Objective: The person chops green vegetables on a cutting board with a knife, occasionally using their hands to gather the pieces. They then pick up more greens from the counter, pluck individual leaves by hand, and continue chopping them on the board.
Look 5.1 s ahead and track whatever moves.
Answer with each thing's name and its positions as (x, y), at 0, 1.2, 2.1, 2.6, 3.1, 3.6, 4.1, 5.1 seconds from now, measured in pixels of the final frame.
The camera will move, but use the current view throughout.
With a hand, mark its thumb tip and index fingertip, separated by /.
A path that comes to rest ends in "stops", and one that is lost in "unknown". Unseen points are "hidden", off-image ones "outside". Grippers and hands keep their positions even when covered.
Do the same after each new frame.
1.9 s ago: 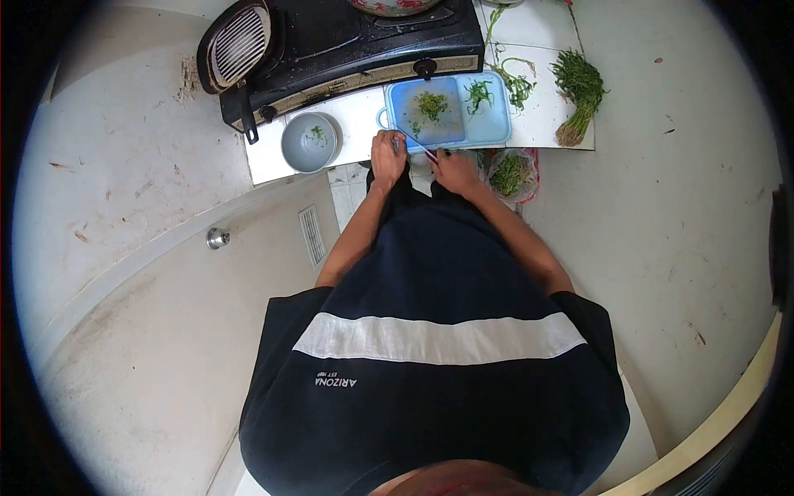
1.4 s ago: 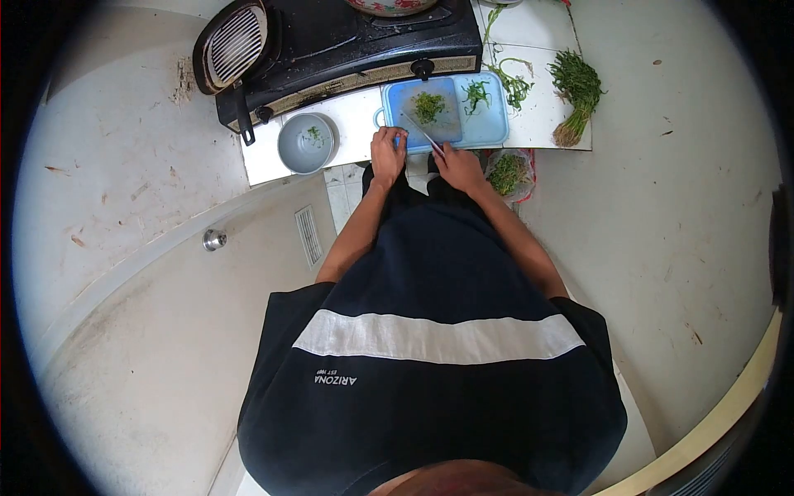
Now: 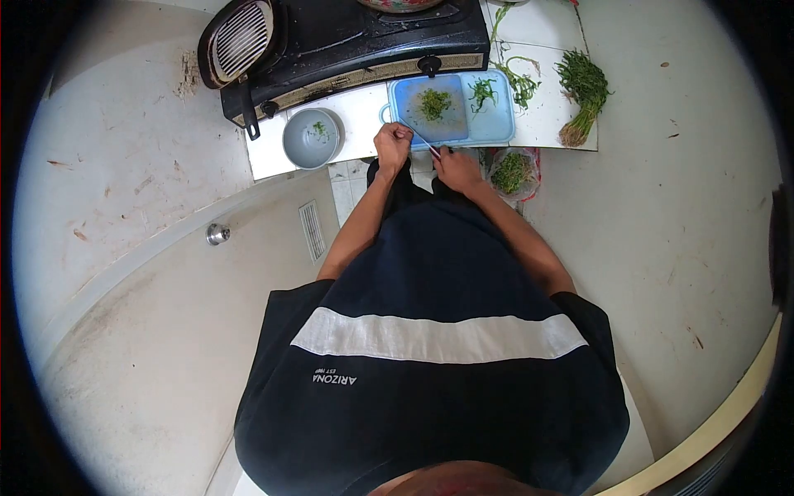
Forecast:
red-handled kitchen knife: (426, 143) (428, 139) (425, 141) (431, 134) (431, 137) (440, 121) (450, 133) (488, 185)
left hand: (409, 132)/(407, 131) (412, 134)/(400, 135) (409, 137)/(402, 136) (411, 130)/(400, 133) (405, 134)/(403, 126) (400, 131)/(398, 114) (420, 125)/(423, 99) (491, 104)/(496, 102)
right hand: (435, 160)/(445, 155) (442, 163)/(450, 156) (436, 157)/(446, 149) (445, 159)/(455, 154) (445, 158)/(455, 152) (448, 139)/(460, 138) (457, 149)/(467, 146) (477, 197)/(476, 205)

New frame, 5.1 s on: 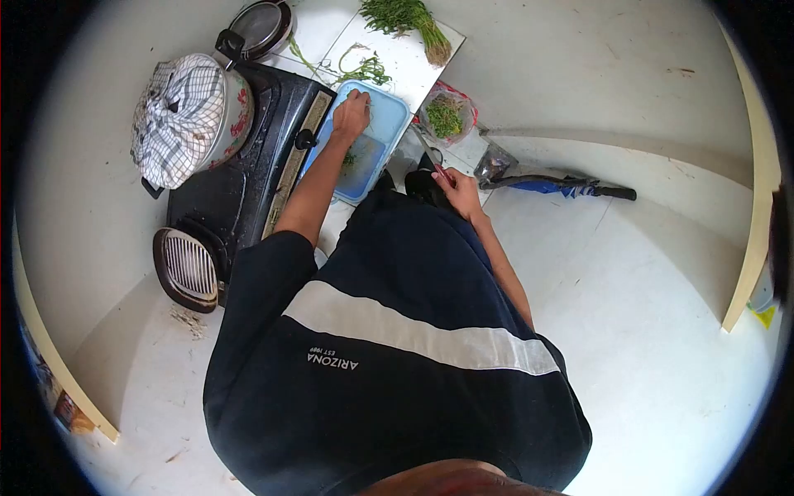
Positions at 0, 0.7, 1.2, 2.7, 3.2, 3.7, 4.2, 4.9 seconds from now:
red-handled kitchen knife: (432, 159) (421, 153) (423, 155) (412, 98) (386, 99) (374, 79) (360, 124) (374, 166)
small green sprig: hidden hidden hidden (368, 116) (376, 131) (363, 140) (381, 158) (339, 187)
left hand: (367, 108)/(367, 103) (362, 109)/(363, 105) (360, 111)/(362, 104) (364, 106)/(365, 102) (381, 134)/(375, 120) (360, 148)/(363, 143) (376, 159)/(372, 148) (339, 191)/(337, 188)
right hand: (435, 175)/(442, 179) (425, 172)/(434, 175) (427, 173)/(435, 176) (405, 127)/(409, 129) (386, 133)/(384, 128) (383, 114)/(383, 113) (378, 149)/(378, 144) (392, 174)/(399, 165)

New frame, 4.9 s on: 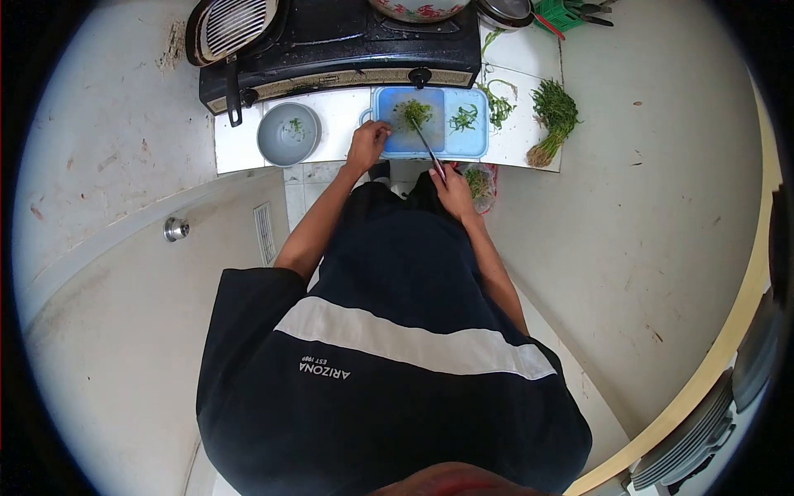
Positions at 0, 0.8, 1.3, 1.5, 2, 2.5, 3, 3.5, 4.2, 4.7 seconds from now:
red-handled kitchen knife: (429, 151) (412, 147) (409, 146) (406, 142) (409, 140) (404, 140) (406, 142) (409, 141) (403, 143) (402, 139)
right hand: (433, 170)/(439, 173) (418, 166)/(427, 165) (415, 167)/(425, 168) (412, 165)/(423, 165) (416, 165)/(426, 167) (410, 162)/(421, 162) (413, 164)/(423, 166) (416, 165)/(426, 166) (409, 165)/(420, 166) (407, 161)/(417, 162)

